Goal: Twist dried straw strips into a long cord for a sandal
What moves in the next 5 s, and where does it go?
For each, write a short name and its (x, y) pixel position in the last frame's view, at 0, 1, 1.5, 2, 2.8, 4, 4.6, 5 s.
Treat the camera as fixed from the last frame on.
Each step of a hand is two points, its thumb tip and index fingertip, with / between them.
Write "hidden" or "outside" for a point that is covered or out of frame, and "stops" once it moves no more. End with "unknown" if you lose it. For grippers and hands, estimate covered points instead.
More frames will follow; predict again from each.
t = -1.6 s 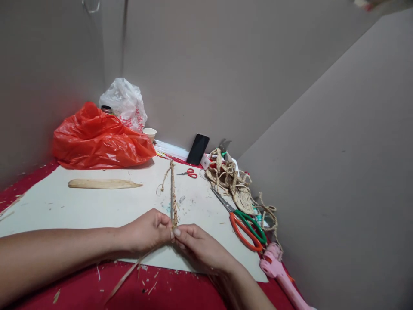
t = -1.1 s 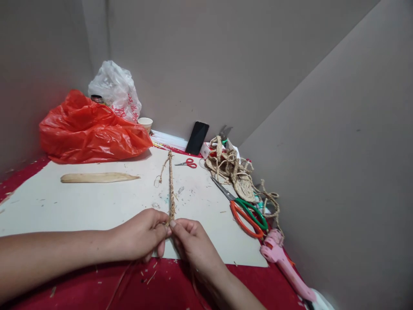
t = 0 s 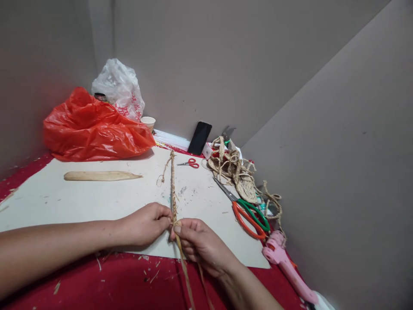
left hand: (172, 223)/(173, 236) (181, 224)/(171, 238) (181, 226)/(170, 231) (181, 228)/(170, 231) (182, 229)/(173, 228) (174, 230)/(175, 242) (156, 244)/(162, 241) outside
right hand: (174, 226)/(175, 238) (162, 236)/(158, 255) (166, 257)/(159, 274) (228, 270)/(224, 278) (181, 233)/(179, 238) (173, 223)/(183, 247) (169, 224)/(181, 244) (172, 226)/(171, 239)

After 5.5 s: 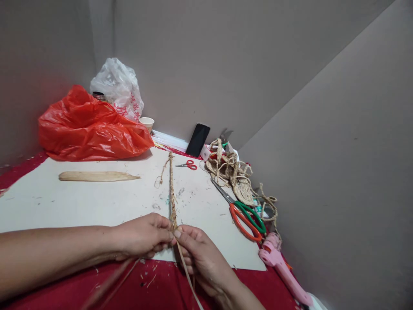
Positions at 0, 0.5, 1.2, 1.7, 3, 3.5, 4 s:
left hand: (180, 239)/(174, 248) (175, 234)/(176, 249) (176, 234)/(170, 244) (176, 236)/(173, 253) (183, 237)/(178, 253) (169, 241)/(165, 248) outside
right hand: (177, 227)/(178, 244) (175, 232)/(176, 249) (177, 239)/(174, 250) (174, 238)/(171, 256) (174, 230)/(177, 255) (178, 229)/(178, 251) (175, 234)/(172, 247)

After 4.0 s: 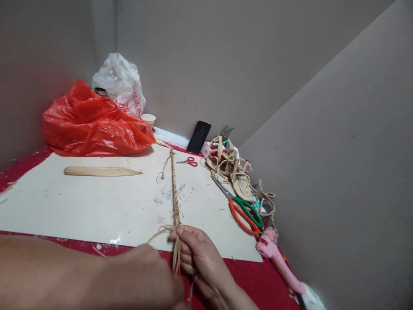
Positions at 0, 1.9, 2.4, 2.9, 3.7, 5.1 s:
braided straw cord: (176, 205) (170, 187) (167, 179) (161, 170) (146, 158) (142, 154)
right hand: (177, 226)/(174, 238) (170, 154)/(176, 158) (185, 139)/(190, 134) (191, 135)/(192, 134) (152, 153)/(152, 153) (153, 156)/(146, 149)

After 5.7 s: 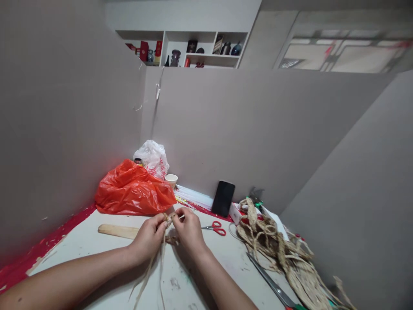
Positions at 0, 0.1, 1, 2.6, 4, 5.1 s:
braided straw cord: (168, 224) (177, 231) (218, 220) (208, 240) (203, 239) (217, 246)
left hand: (169, 224)/(168, 232) (171, 228)/(168, 237) (170, 220)/(166, 227) (198, 256)/(213, 255) (191, 256)/(196, 261) (214, 258)/(210, 268)
right hand: (178, 215)/(177, 216) (186, 212)/(187, 214) (321, 202)/(312, 199) (222, 237)/(220, 243) (222, 247)/(224, 250) (234, 227)/(237, 231)

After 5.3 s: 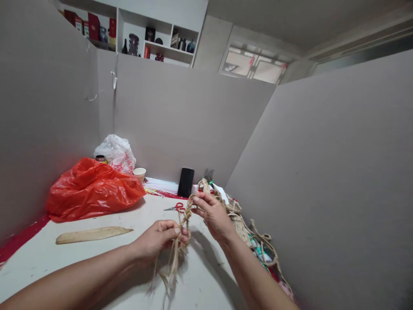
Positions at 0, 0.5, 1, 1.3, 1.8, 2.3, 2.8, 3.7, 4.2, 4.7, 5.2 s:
braided straw cord: (185, 219) (167, 213) (165, 211) (164, 211) (165, 209) (165, 209) (165, 209) (167, 209) (165, 207) stops
left hand: (185, 229)/(185, 236) (170, 217)/(168, 217) (166, 209)/(167, 210) (166, 210)/(164, 211) (168, 207)/(163, 210) (167, 208)/(161, 210) (167, 207)/(162, 211) (168, 209)/(166, 212) (168, 210)/(167, 213) (168, 211)/(166, 212) (168, 211)/(165, 208)
right hand: (195, 198)/(197, 199) (165, 195)/(168, 196) (167, 197)/(167, 197) (168, 199)/(168, 200) (164, 212)/(166, 218) (171, 210)/(174, 217) (164, 211)/(168, 215) (169, 212)/(169, 218) (167, 214)/(166, 222) (162, 214)/(166, 225) (165, 209)/(166, 214)

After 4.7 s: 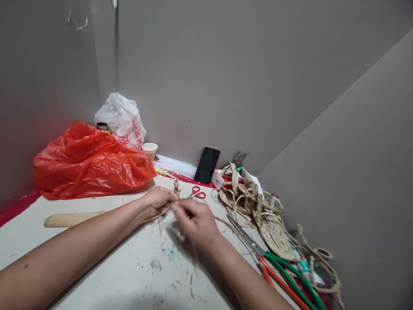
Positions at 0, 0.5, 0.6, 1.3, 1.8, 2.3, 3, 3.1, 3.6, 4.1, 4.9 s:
left hand: (181, 201)/(178, 201) (181, 200)/(177, 196) (180, 200)/(177, 195) (179, 203)/(180, 206) (177, 208)/(176, 210) (188, 225)/(187, 226) (181, 203)/(180, 208) (181, 205)/(180, 209) (180, 202)/(177, 208) (179, 204)/(175, 208) (183, 202)/(173, 204)
right hand: (173, 207)/(178, 221) (179, 199)/(179, 204) (177, 199)/(181, 207) (180, 202)/(182, 209) (178, 203)/(186, 209) (180, 203)/(190, 208) (179, 203)/(184, 211) (178, 204)/(183, 212) (181, 205)/(187, 210) (183, 206)/(187, 214) (179, 195)/(181, 207)

